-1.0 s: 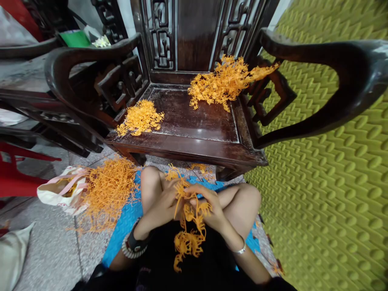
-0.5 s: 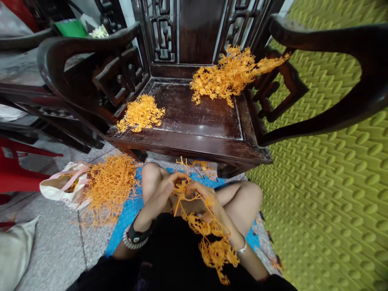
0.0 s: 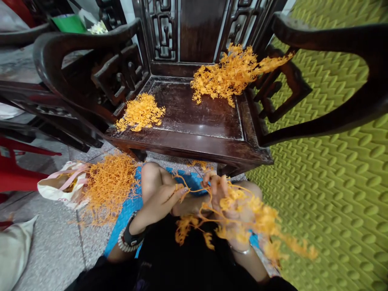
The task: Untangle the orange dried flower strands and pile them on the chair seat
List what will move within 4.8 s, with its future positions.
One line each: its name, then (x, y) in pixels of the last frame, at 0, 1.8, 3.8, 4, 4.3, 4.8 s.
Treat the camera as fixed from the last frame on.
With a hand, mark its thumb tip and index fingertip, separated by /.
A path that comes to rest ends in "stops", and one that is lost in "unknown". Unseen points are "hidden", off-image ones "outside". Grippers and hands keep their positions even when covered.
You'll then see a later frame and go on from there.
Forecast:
orange flower strand: (233, 214) (217, 188) (172, 181) (174, 183) (176, 175) (183, 180)
left hand: (185, 190)/(180, 203) (219, 204)/(210, 166) (152, 167)/(158, 161) unknown

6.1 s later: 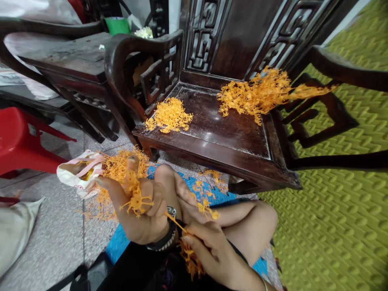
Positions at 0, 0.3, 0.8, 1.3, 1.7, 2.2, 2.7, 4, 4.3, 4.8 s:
orange flower strand: (179, 226) (176, 233) (188, 241) (205, 230) (223, 205) (228, 198) (224, 198) (221, 220) (225, 210) (230, 202)
left hand: (104, 170)/(135, 164) (83, 188)/(105, 219) (73, 187)/(89, 225) (114, 56)/(133, 77) (175, 104)/(175, 102) (216, 149)/(226, 142) (240, 165)/(230, 156) unknown
right hand: (183, 234)/(192, 250) (188, 246)/(200, 264) (197, 260)/(208, 274) (212, 223)/(216, 242) (240, 193)/(234, 208) (236, 190)/(228, 204) (222, 200)/(228, 220) (234, 220)/(237, 237) (236, 201)/(237, 220) (239, 195)/(246, 215)

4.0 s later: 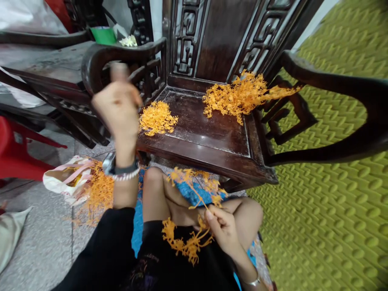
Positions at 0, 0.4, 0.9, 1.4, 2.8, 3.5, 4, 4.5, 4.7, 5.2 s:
orange flower strand: (197, 214) (200, 204) (202, 197) (256, 210) (232, 225) (209, 234) (216, 220) (216, 261) (224, 268) (243, 216)
right hand: (206, 213)/(212, 229) (208, 195)/(212, 213) (212, 190)/(219, 209) (262, 215)/(263, 226) (216, 187)/(211, 195) (212, 208)/(206, 214) (207, 209)/(206, 205) (222, 258)/(228, 268) (238, 272)/(251, 285) (239, 212)/(244, 226)

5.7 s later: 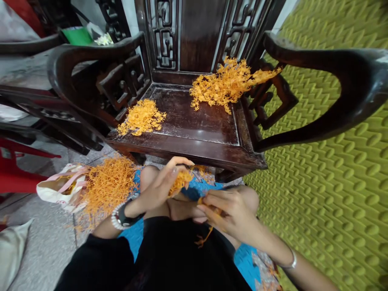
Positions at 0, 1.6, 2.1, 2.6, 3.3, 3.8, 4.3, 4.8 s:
orange flower strand: (209, 212) (176, 177) hidden hidden (172, 179) (178, 162) (171, 163) (156, 201)
small bunch of orange florets: (181, 179) (161, 176) (151, 163) (154, 160) (127, 104) (141, 107) hidden hidden
left hand: (177, 166)/(191, 164) (158, 163)/(160, 166) (146, 155)/(148, 156) unknown
right hand: (202, 202)/(209, 212) (180, 158)/(174, 158) (156, 129)/(155, 128) (159, 170)/(158, 178) (173, 177)/(170, 189) (179, 157)/(177, 168) (171, 164)/(171, 172) unknown

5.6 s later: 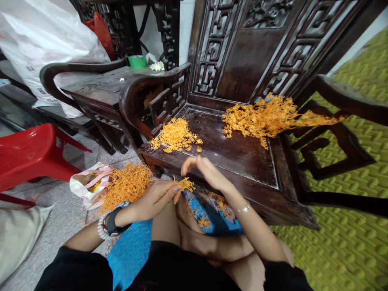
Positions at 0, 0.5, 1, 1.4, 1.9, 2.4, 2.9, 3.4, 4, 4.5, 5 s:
orange flower strand: (184, 185) hidden hidden hidden (199, 219) (202, 223) (193, 254) (198, 261) (212, 272) outside (238, 262)
left hand: (178, 187)/(172, 202) (116, 218)/(116, 225) (124, 190)/(125, 195) (129, 194)/(127, 192) (190, 218)/(198, 215) (192, 203)/(197, 200) (186, 182)/(193, 187) (208, 262)/(207, 261) (206, 252)/(212, 260) outside (127, 146)/(128, 155)
right hand: (191, 154)/(185, 167) (214, 210)/(214, 218) (195, 150)/(192, 143) (189, 211)/(190, 212) (190, 217)/(189, 214) (215, 232)/(209, 228) (187, 251)/(183, 236) (212, 231)/(216, 239) (212, 256)/(213, 257) outside unknown

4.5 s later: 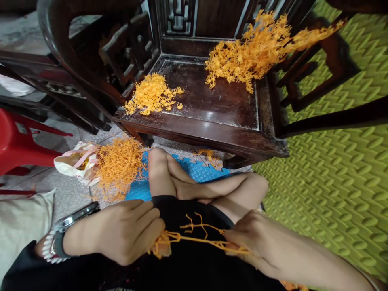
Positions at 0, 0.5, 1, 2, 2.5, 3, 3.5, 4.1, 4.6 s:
orange flower strand: (197, 239) (215, 188) (228, 151) (195, 167) (192, 218) (219, 231) (321, 198) (181, 150) (137, 150)
left hand: (159, 230)/(157, 234) (81, 102)/(90, 116) (174, 91)/(163, 68) (190, 169)/(194, 163) (178, 224)/(169, 225) (168, 234)/(171, 224) (156, 95)/(152, 111) (102, 129)/(121, 143) (117, 142)/(147, 147)

